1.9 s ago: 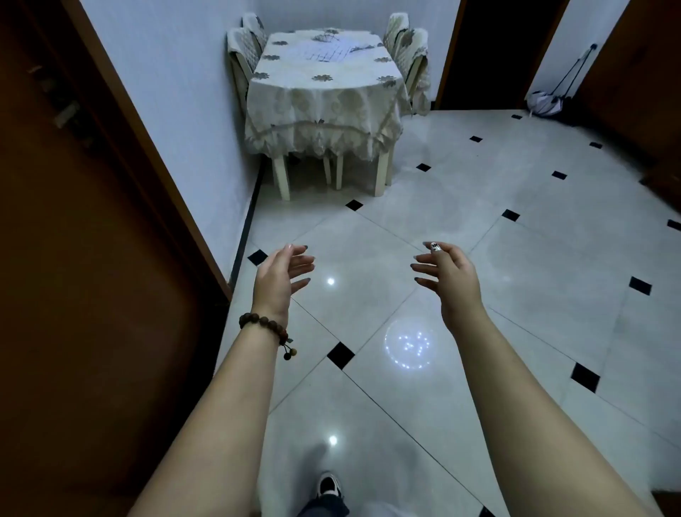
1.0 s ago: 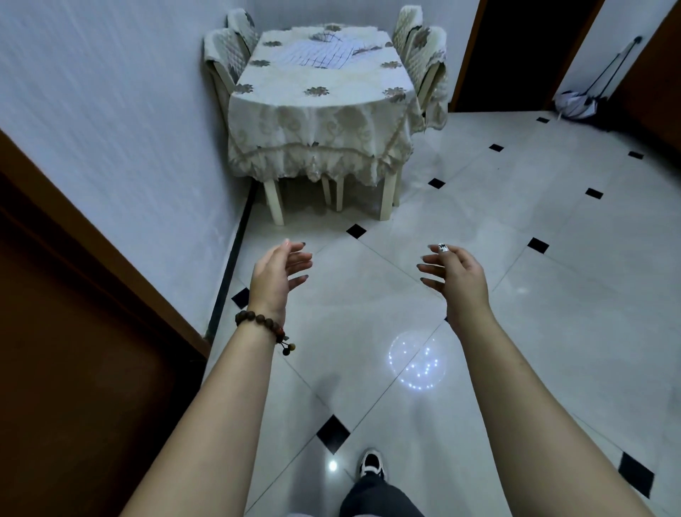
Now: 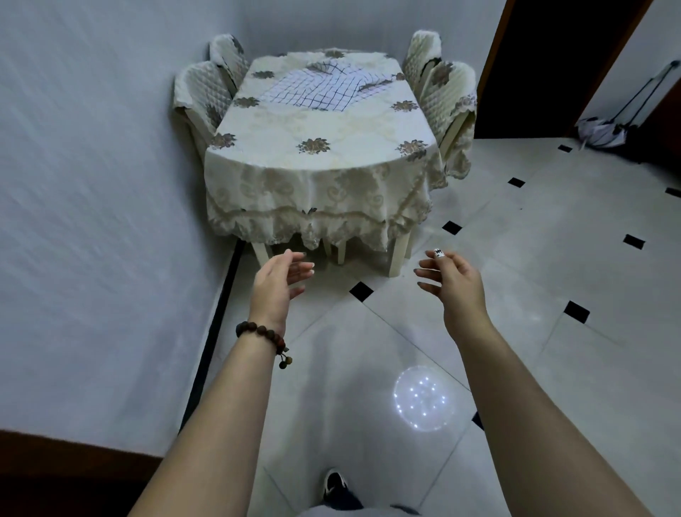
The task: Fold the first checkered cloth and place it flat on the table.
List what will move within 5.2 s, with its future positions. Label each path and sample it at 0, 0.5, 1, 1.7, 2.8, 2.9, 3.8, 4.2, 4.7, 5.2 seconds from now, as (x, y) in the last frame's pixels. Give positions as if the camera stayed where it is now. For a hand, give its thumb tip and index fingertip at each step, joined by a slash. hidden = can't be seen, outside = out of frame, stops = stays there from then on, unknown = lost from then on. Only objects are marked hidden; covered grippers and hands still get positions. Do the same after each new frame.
white checkered cloth: (314, 91) (314, 91) (314, 91) (314, 91) (314, 91) (314, 91) (307, 85) (299, 80) (309, 53) (302, 33)
left hand: (288, 248)/(307, 254) (305, 175)/(319, 181) (305, 117)/(316, 121) (284, 79)/(293, 82) (324, 97)/(320, 91) (328, 103)/(323, 93) (315, 82)/(318, 84) (294, 60)/(293, 62) (270, 19)/(269, 16) outside
right hand: (436, 253)/(424, 251) (415, 174)/(407, 175) (397, 120)/(390, 122) (359, 84)/(353, 85) (339, 107)/(345, 98) (339, 108)/(344, 98) (335, 91)/(333, 87) (341, 75)/(340, 76) (345, 22)/(342, 16) outside

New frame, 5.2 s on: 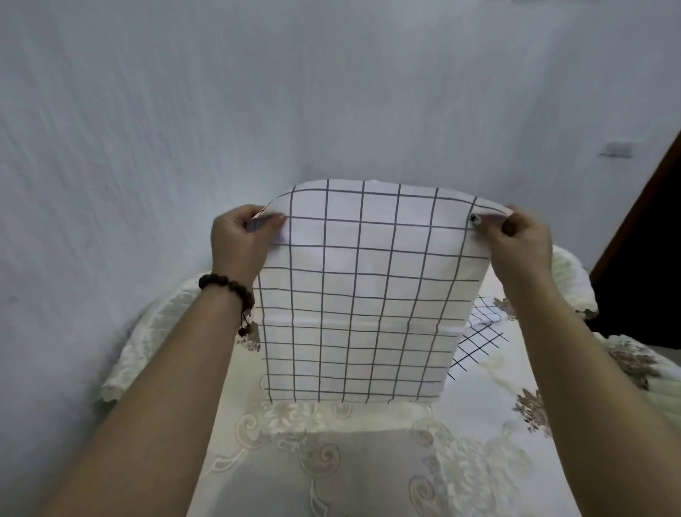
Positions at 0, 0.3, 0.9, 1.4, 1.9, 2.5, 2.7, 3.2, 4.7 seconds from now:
white checkered cloth: (367, 298) (364, 326) (360, 379) (355, 377) (353, 394) (352, 395) (350, 399) (348, 392) (294, 409)
left hand: (284, 216)/(283, 218) (293, 233)/(286, 235) (292, 292)/(285, 295) (287, 350)/(289, 345) (267, 413)/(277, 399) (263, 390)/(269, 397) (267, 395)/(271, 400) (267, 402)/(275, 414) (249, 428)/(239, 438)
right hand: (477, 215)/(475, 216) (452, 235)/(449, 235) (434, 286)/(433, 288) (446, 340)/(434, 354) (425, 423)/(424, 419) (425, 406)/(435, 414) (415, 410)/(426, 418) (401, 418)/(404, 420) (345, 445)/(346, 446)

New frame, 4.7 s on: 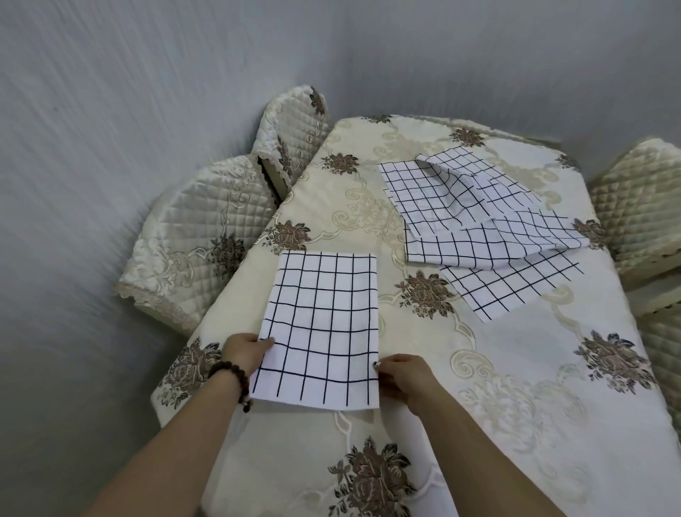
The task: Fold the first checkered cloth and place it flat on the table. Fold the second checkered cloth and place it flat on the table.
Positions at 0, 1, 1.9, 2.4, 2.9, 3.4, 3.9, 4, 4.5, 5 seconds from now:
white checkered cloth: (321, 325) (302, 274) (299, 272) (299, 272) (299, 272) (299, 272) (299, 272) (299, 272) hidden hidden
left hand: (274, 338)/(262, 348) (257, 286)/(254, 283) (284, 267)/(277, 245) (313, 242)/(309, 224) (288, 289)/(288, 274) (280, 297)/(277, 274) (345, 310)/(356, 302) (390, 347)/(402, 344) outside outside
right hand: (376, 369)/(376, 370) (340, 319)/(338, 321) (322, 279)/(348, 262) (329, 244)/(349, 229) (303, 297)/(323, 279) (308, 302)/(337, 283) (422, 362)/(428, 351) (461, 421)/(466, 406) outside unknown

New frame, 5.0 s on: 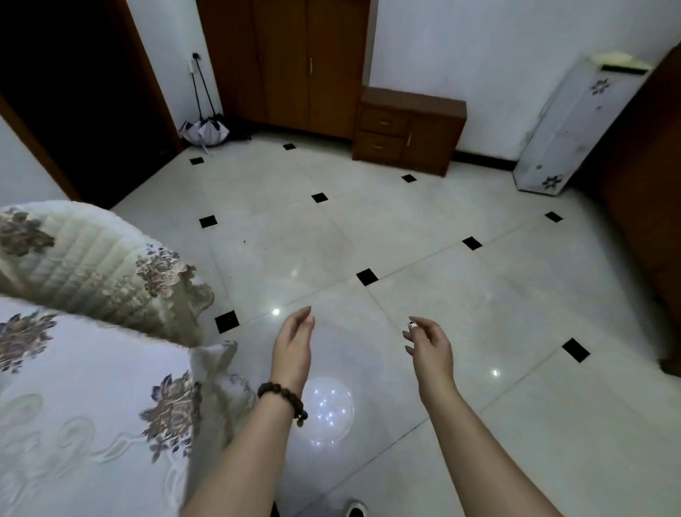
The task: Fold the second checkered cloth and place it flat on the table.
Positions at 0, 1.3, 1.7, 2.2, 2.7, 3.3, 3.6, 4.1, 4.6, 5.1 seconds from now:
left hand: (311, 317)/(314, 309) (173, 130)/(174, 131) (119, 103)/(119, 105) (23, 116)/(23, 118) outside outside outside outside outside outside
right hand: (413, 329)/(407, 321) (234, 124)/(229, 124) (164, 94)/(161, 93) (68, 102)/(65, 102) outside outside outside outside outside outside

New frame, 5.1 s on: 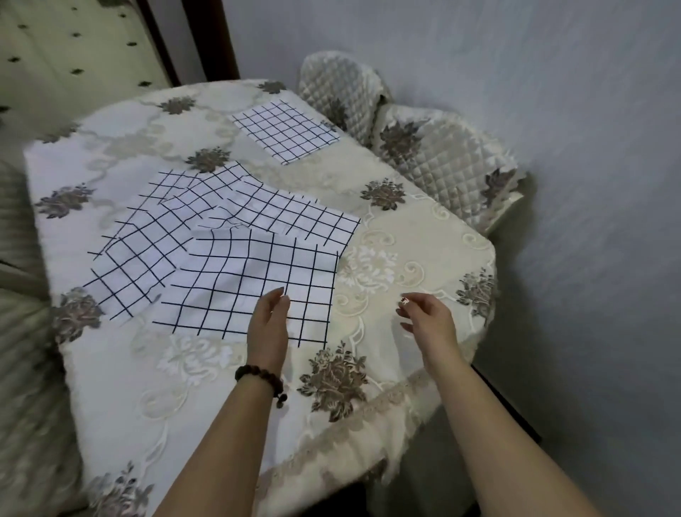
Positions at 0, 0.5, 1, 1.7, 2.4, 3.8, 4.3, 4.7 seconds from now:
white checkered cloth: (253, 282) (253, 282) (254, 287) (301, 166) outside (317, 236) (318, 240) (328, 254)
left hand: (283, 297)/(281, 289) (279, 334)/(257, 294) (258, 346)/(257, 322) (191, 185)/(194, 162) outside (195, 175)/(197, 183) (219, 214)/(221, 222) (242, 288)/(250, 270)
right hand: (401, 302)/(398, 296) (307, 340)/(299, 294) (328, 294)/(308, 290) (386, 110)/(378, 88) outside (333, 125)/(345, 133) (351, 163)/(354, 169) (388, 198)/(381, 211)

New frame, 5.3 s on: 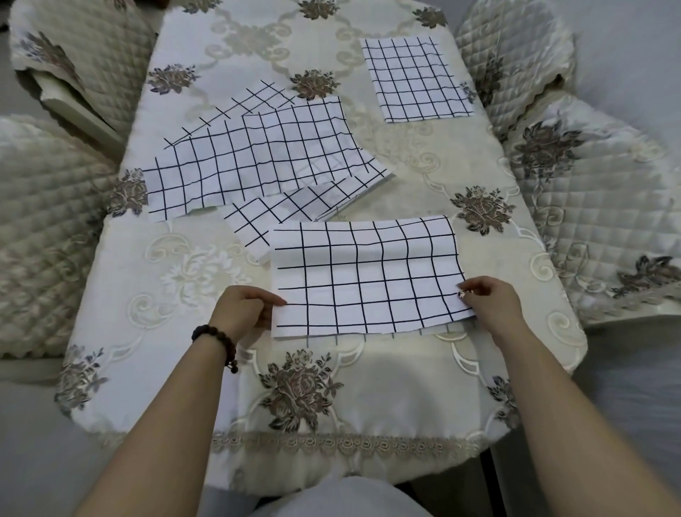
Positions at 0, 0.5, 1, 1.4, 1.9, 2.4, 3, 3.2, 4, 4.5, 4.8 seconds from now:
white checkered cloth: (368, 277) (368, 279) (368, 279) (368, 279) (368, 279) (368, 279) (369, 283) (369, 282) (404, 310) (449, 295) (464, 261)
left hand: (253, 311)/(283, 307) (324, 251)/(326, 239) (339, 254)/(324, 227) (307, 260)/(287, 234) (325, 300)/(316, 270) (242, 294)/(249, 285) (284, 298)/(276, 307) (297, 309)/(296, 307) (297, 277)/(308, 295) (412, 284)/(406, 293) (435, 259)/(424, 264)
right hand: (464, 298)/(458, 289) (398, 253)/(393, 236) (371, 251)/(377, 225) (422, 256)/(440, 236) (385, 304)/(397, 276) (392, 309)/(372, 309) (381, 317)/(357, 326) (355, 339)/(323, 377) (433, 354)/(435, 349) (514, 315)/(506, 319) (519, 271)/(518, 269)

